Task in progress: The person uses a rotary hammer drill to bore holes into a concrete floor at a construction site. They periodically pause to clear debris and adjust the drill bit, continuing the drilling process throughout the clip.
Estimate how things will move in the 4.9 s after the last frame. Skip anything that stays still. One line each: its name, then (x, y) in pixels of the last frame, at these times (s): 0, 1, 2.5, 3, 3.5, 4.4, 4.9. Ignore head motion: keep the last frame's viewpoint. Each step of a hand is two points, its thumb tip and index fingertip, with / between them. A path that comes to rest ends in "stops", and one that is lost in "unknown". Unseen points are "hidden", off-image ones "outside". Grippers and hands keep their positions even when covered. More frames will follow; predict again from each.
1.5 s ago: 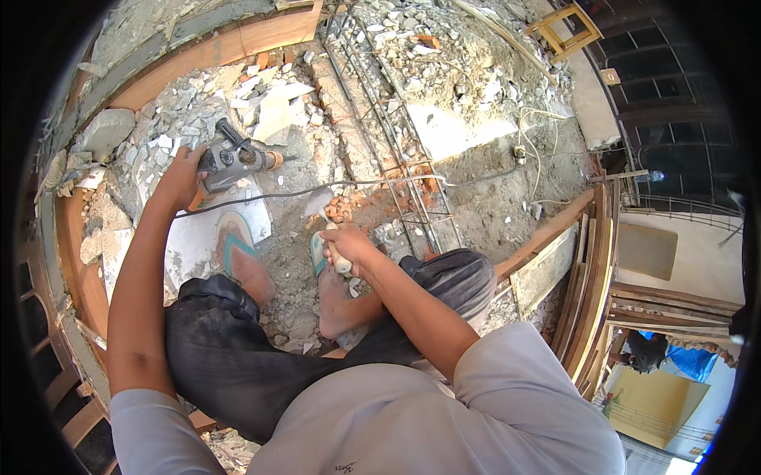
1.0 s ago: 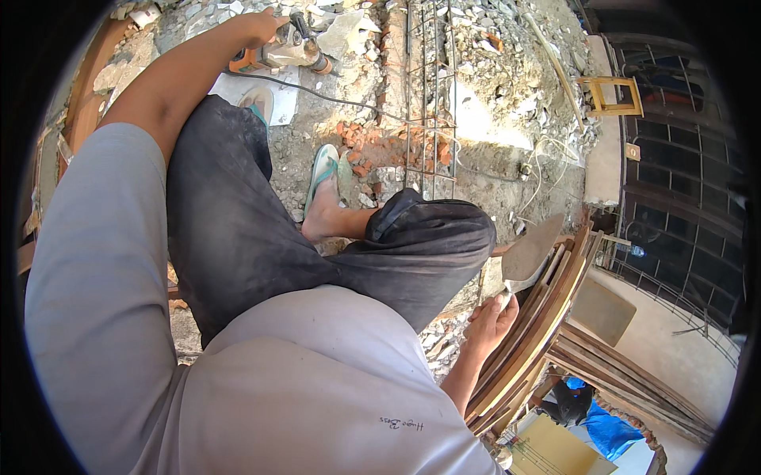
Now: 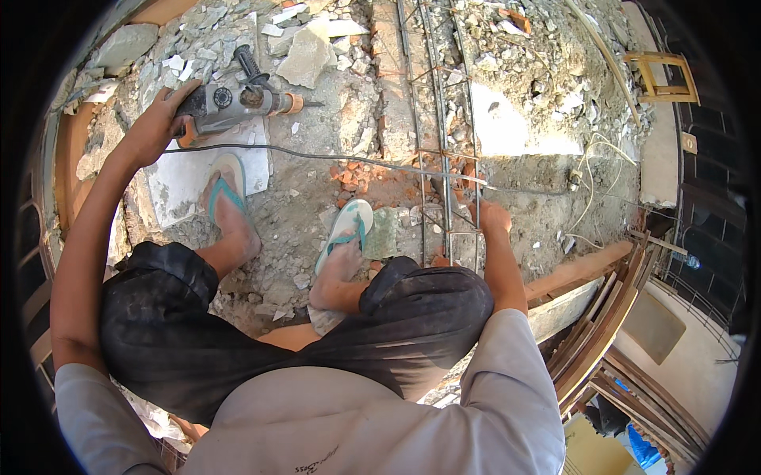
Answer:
wooden-handled trowel: (476, 209) (461, 206) (449, 200) (470, 219) (481, 222) (473, 213) (470, 213)
right hand: (475, 205)/(477, 203) (477, 209)/(484, 205) (467, 194)/(474, 201) (487, 213)/(492, 228) (508, 216)/(510, 227) (482, 208)/(490, 210) (474, 203)/(483, 203)

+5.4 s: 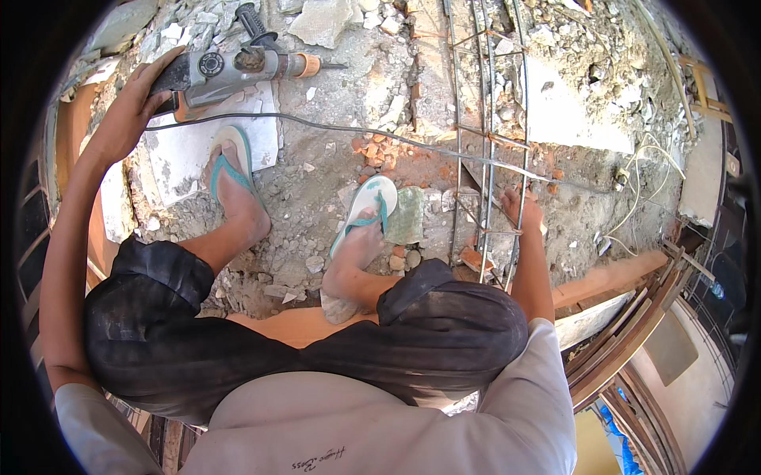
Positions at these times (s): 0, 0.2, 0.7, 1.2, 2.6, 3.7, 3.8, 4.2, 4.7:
wooden-handled trowel: (491, 196) (499, 201) (502, 198) (539, 243) (366, 230) (421, 185) (437, 186) (427, 187) (426, 179)
left hand: (161, 91)/(181, 50) (160, 92)/(181, 49) (157, 97)/(177, 53) (175, 89)/(190, 47) (186, 82)/(174, 48) (194, 81)/(193, 69) stops
right hand: (505, 196)/(511, 195) (514, 204)/(518, 204) (518, 202)/(520, 207) (554, 259)/(558, 264) (364, 281)/(380, 261) (393, 208)/(397, 200) (401, 192)/(401, 190) (392, 208)/(396, 208) (388, 201)/(392, 201)

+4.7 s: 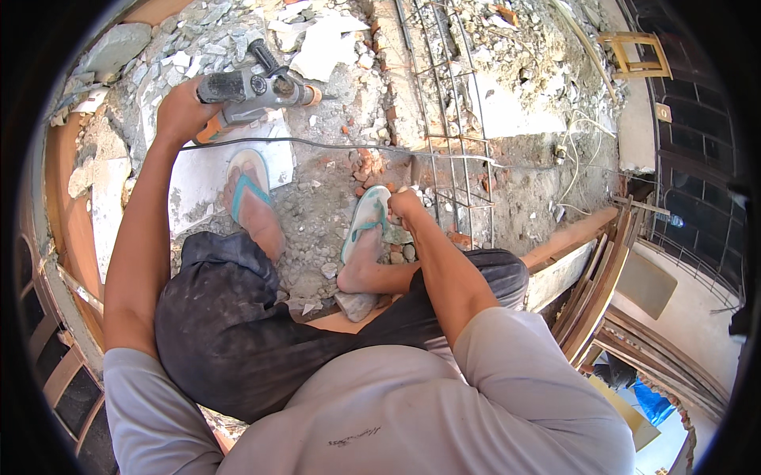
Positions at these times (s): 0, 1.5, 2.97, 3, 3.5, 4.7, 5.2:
wooden-handled trowel: (410, 182) (381, 174) (398, 195) (406, 192) (390, 193) (420, 180) (417, 173)
right hand: (382, 205)/(385, 205) (390, 166)/(387, 164) (379, 205)/(378, 207) (384, 205)/(383, 207) (378, 206)/(378, 210) (400, 171)/(398, 172) (401, 179)/(397, 187)

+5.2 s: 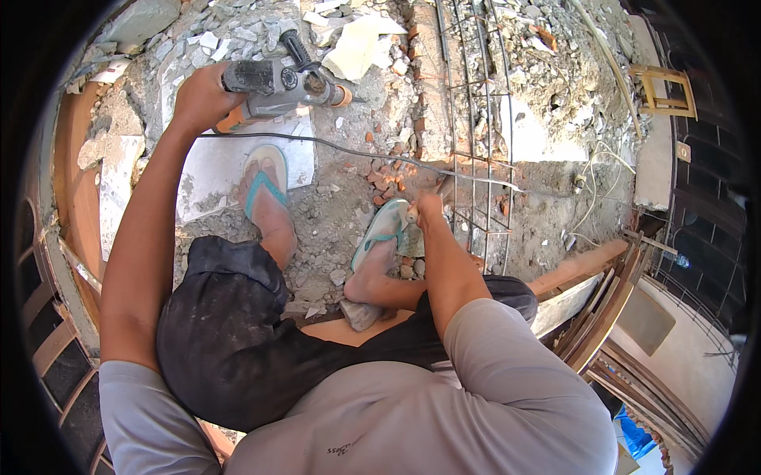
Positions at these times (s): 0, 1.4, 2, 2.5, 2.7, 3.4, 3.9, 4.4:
grey and orange rotary hammer drill: (278, 89) (276, 93) (272, 90) (276, 96) (275, 120) (282, 140) stops
wooden-handled trowel: (438, 188) (416, 195) (420, 201) (562, 315) (561, 343) (537, 360) (533, 345) (539, 336)
left hand: (246, 95)/(240, 84) (249, 89)/(242, 75) (250, 87)/(243, 71) (223, 101)/(195, 69) (212, 131)/(170, 96) (224, 172)/(213, 149) (139, 249)/(153, 227) (100, 327)/(96, 290)
right hand: (421, 192)/(415, 199) (418, 220)/(418, 221) (432, 228)/(439, 213) (536, 357)/(547, 342) (533, 367)/(542, 355) (522, 371)/(518, 365) (517, 357)/(515, 349) (518, 349)/(518, 340)

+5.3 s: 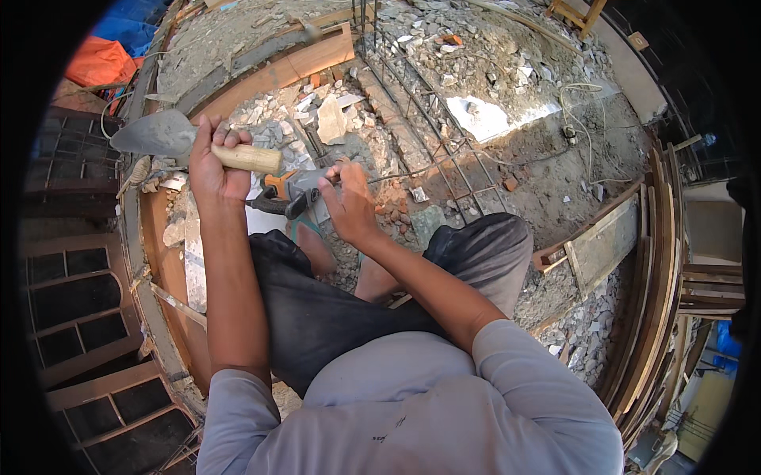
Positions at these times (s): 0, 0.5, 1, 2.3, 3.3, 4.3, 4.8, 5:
wooden-handled trowel: (190, 142) (224, 174) (243, 178) (233, 184) (222, 163) (195, 194) (185, 195) (190, 184)
left hand: (202, 117)/(216, 119) (211, 157)/(225, 151) (223, 140)/(238, 138) (212, 152)/(227, 146) (224, 143)/(227, 148) (191, 175)/(200, 180) (168, 187)/(181, 188) (170, 178)/(188, 169)
right hand: (324, 185)/(335, 174) (418, 205)/(426, 193) (424, 257)/(431, 255) (409, 250)/(409, 250) (378, 307)/(374, 296) (341, 309)/(339, 304) (352, 303)/(345, 284) (347, 301)/(329, 273)

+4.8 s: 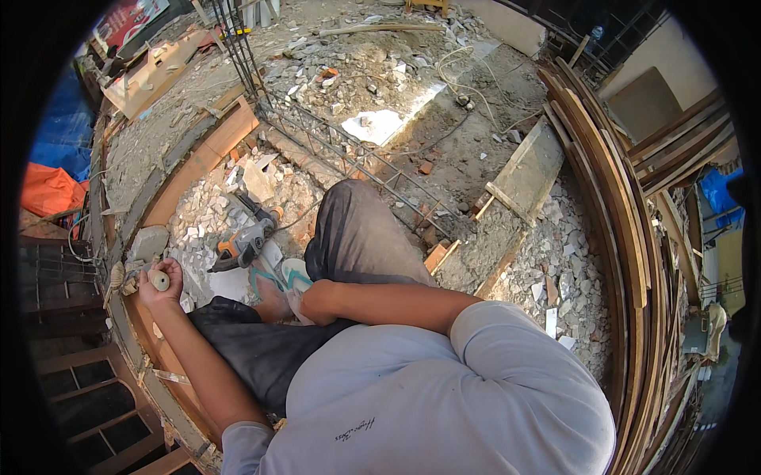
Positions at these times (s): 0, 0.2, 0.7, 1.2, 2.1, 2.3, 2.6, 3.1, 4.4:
grey and orange rotary hammer drill: (245, 243) (245, 243) (245, 243) (245, 243) (245, 243) (245, 243) (245, 243) (250, 247) (308, 240)
wooden-handled trowel: (156, 272) (157, 259) (153, 262) (151, 259) (215, 178) (250, 167) (304, 151) (345, 79) (400, 90)
left hand: (142, 269)/(151, 266) (141, 259)/(152, 247) (141, 261)/(151, 251) (144, 254)/(154, 246) (220, 164)/(230, 162) (262, 166)/(276, 161) (304, 201)/(299, 176) (244, 285)/(244, 262) (302, 243)/(297, 243)
right hand: (315, 316)/(306, 304) (311, 316)/(288, 299) (329, 313)/(328, 307) (329, 310)/(324, 304) (334, 280)/(328, 267) (305, 218)/(310, 196) (308, 203)/(305, 194) (333, 110)/(341, 110) (387, 112)/(392, 115)

